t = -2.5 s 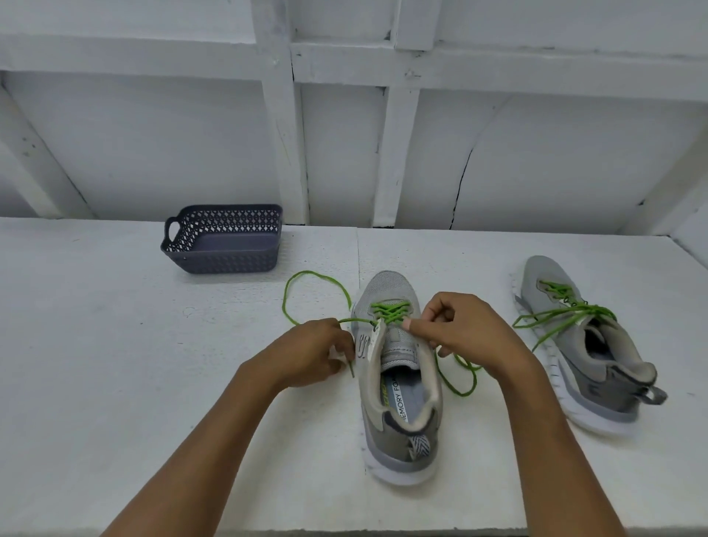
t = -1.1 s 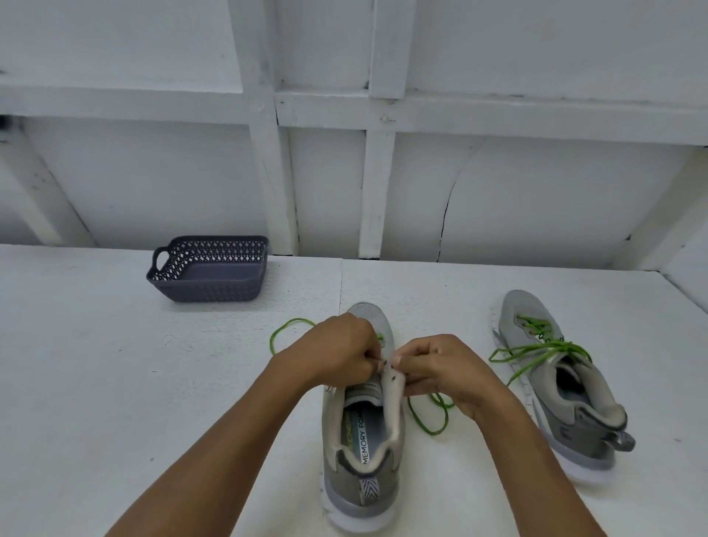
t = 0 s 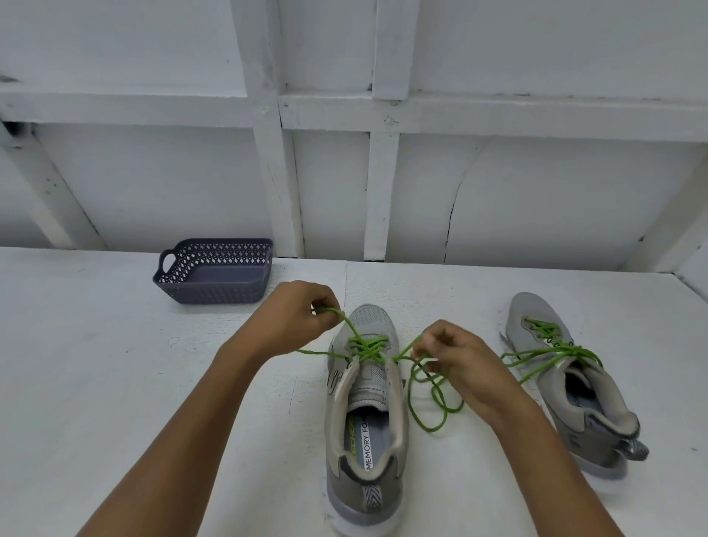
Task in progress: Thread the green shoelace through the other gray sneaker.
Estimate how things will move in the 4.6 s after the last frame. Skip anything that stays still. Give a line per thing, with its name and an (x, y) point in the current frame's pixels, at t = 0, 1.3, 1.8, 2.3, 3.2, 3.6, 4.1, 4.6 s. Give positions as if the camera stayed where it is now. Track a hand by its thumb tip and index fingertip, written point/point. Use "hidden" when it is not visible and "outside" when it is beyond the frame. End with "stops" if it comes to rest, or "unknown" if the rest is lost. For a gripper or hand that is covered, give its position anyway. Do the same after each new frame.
green shoelace: (372, 348) (406, 361) (407, 375) (411, 381) (401, 366) (404, 378) (400, 363) (397, 363)
left hand: (339, 311)/(341, 317) (347, 357)/(364, 343) (362, 350)/(370, 352) (377, 357)/(375, 363) (363, 331)/(364, 347) (375, 362)/(374, 360) (359, 335)/(360, 342) (375, 328)/(376, 334)
right hand: (418, 341)/(424, 349) (440, 336)/(443, 344) (417, 362)/(408, 356) (401, 356)/(401, 365) (404, 357)/(408, 381) (390, 363)/(391, 366) (406, 368)/(412, 381) (382, 344)/(400, 363)

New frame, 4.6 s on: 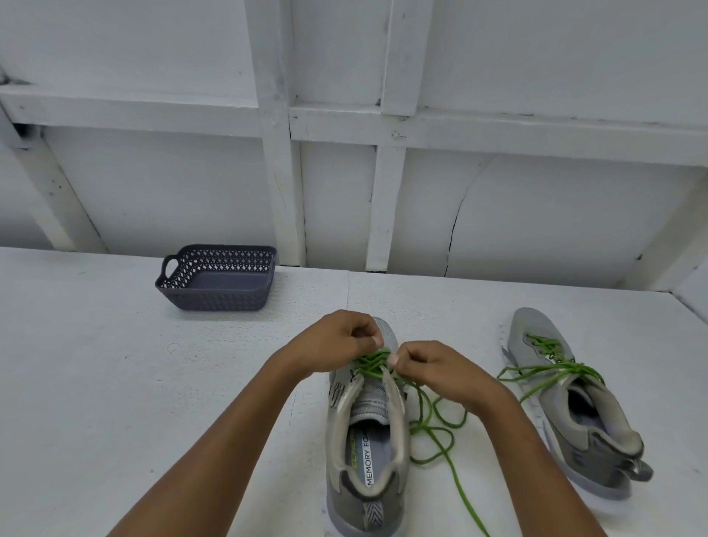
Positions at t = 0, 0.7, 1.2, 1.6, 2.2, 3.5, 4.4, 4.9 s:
green shoelace: (400, 376) (392, 361) (391, 366) (386, 364) (380, 363) (362, 363) (361, 362) (370, 359)
left hand: (379, 340)/(380, 346) (386, 306)/(376, 321) (422, 309)/(421, 302) (348, 284)/(346, 293) (339, 313)/(332, 319) (341, 372)/(343, 388) (308, 324)/(313, 340) (339, 364)/(336, 378)
right hand: (386, 356)/(404, 376) (459, 259)/(464, 295) (418, 292)/(430, 325) (452, 287)/(456, 319) (433, 322)/(451, 329) (363, 376)/(360, 381) (353, 382)/(357, 378) (381, 375)/(391, 365)

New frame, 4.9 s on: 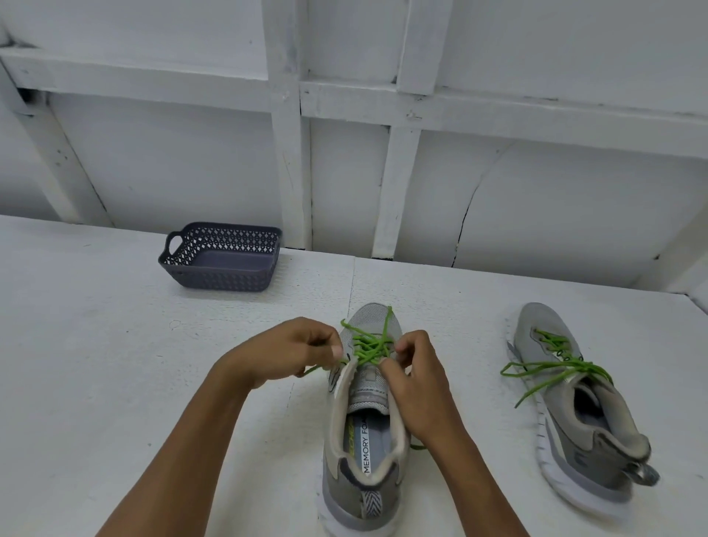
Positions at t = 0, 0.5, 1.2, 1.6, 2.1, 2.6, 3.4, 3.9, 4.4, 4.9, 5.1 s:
left hand: (340, 350)/(336, 363) (337, 363)/(336, 371) (329, 327)/(336, 339) (347, 361)/(344, 369) (319, 315)/(314, 325) (304, 293)/(300, 312) (343, 380)/(343, 372) (345, 363)/(347, 362) (335, 356)/(337, 367) (343, 367)/(344, 367) (337, 355)/(344, 364)
right hand: (382, 363)/(393, 354) (378, 321)/(377, 336) (383, 321)/(379, 311) (385, 365)/(391, 358) (387, 362)/(390, 360) (394, 363)/(392, 361) (397, 359)/(393, 358) (374, 358)/(374, 356) (386, 362)/(384, 355) (380, 355)/(379, 356) (382, 354)/(378, 356)

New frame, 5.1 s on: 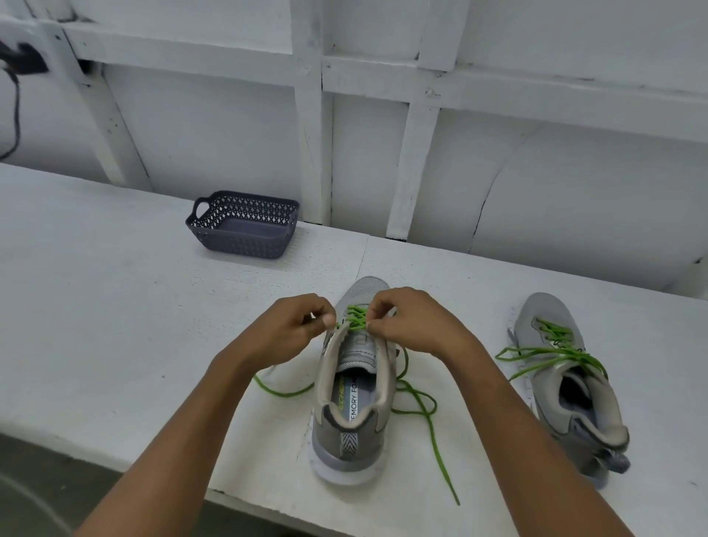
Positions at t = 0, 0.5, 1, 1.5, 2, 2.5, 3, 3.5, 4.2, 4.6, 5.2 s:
left hand: (331, 318)/(335, 326) (334, 328)/(334, 329) (337, 323)/(336, 331) (332, 314)/(325, 333) (332, 327)/(333, 329) (334, 328)/(335, 324) (333, 319)/(331, 338) (338, 313)/(328, 336) (329, 310)/(326, 324) (312, 361)/(310, 366) (305, 352)/(305, 355)
right hand: (372, 321)/(369, 323) (380, 324)/(374, 324) (379, 324)/(376, 325) (366, 328)/(363, 330) (352, 331)/(356, 331) (376, 282)/(368, 301) (354, 325)/(351, 329) (365, 317)/(364, 320) (374, 331)/(374, 323) (362, 329)/(378, 329) (369, 331)/(382, 341)

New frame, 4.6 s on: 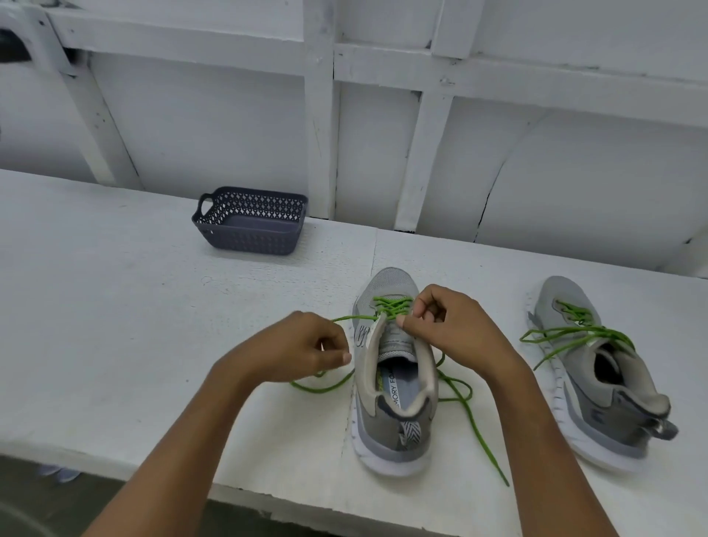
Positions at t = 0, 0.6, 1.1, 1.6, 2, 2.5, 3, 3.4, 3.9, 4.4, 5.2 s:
green shoelace: (389, 311) (392, 312) (411, 317) (416, 324) (416, 325) (406, 314) (402, 313) (403, 311) (430, 328) (436, 336) (440, 339)
left hand: (348, 354)/(345, 360) (340, 345)/(341, 348) (404, 320)/(411, 319) (410, 321)/(419, 310) (411, 323)/(415, 314) (377, 299)/(390, 289) (362, 263)/(352, 269) (369, 270)/(365, 272) (402, 334)/(409, 315) (397, 333)/(404, 311) (409, 296)/(413, 300)
right hand: (398, 318)/(414, 318) (407, 320)/(420, 329) (428, 332)/(425, 337) (426, 329)/(423, 333) (427, 324)/(418, 327) (468, 297)/(462, 301) (434, 324)/(440, 336) (472, 288)/(484, 303) (500, 279)/(512, 295) (440, 329)/(444, 346) (435, 314)/(436, 320)

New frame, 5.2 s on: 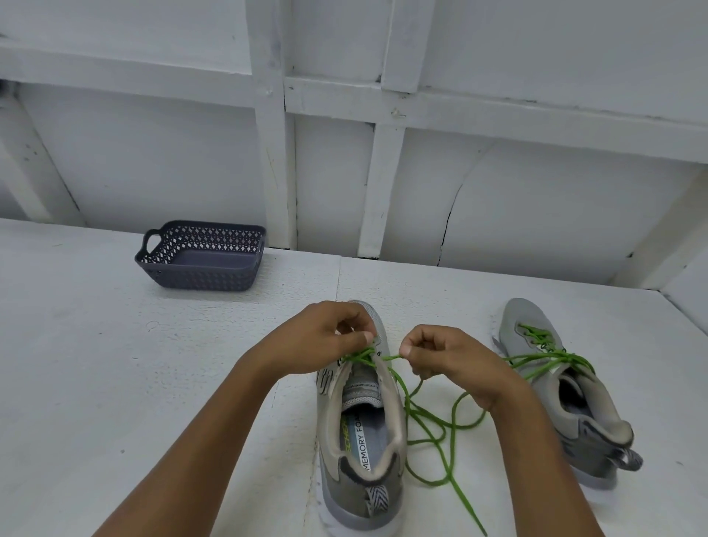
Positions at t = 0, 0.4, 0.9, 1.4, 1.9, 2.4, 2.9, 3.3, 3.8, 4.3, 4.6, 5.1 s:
green shoelace: (405, 379) (406, 386) (410, 396) (399, 383) (404, 390) (405, 388) (402, 380) (405, 388) (402, 381) (406, 380) (407, 371) (393, 355)
left hand: (371, 334)/(376, 338) (367, 355)/(364, 355) (366, 364)/(368, 361) (342, 340)/(357, 344) (365, 367)/(371, 362) (366, 362)/(366, 364) (359, 333)/(364, 339) (370, 364)/(370, 364) (360, 335)/(365, 338) (372, 321)/(379, 326) (398, 328)/(405, 331) (365, 259)/(352, 280)
right hand: (399, 351)/(400, 357) (389, 363)/(397, 380) (394, 377)/(395, 379) (388, 372)/(396, 375) (393, 372)/(398, 366) (388, 366)/(393, 368) (391, 358)/(395, 371) (386, 361)/(389, 365) (396, 348)/(396, 357) (387, 358)/(391, 367) (420, 313)/(415, 316) (459, 269)/(467, 298)

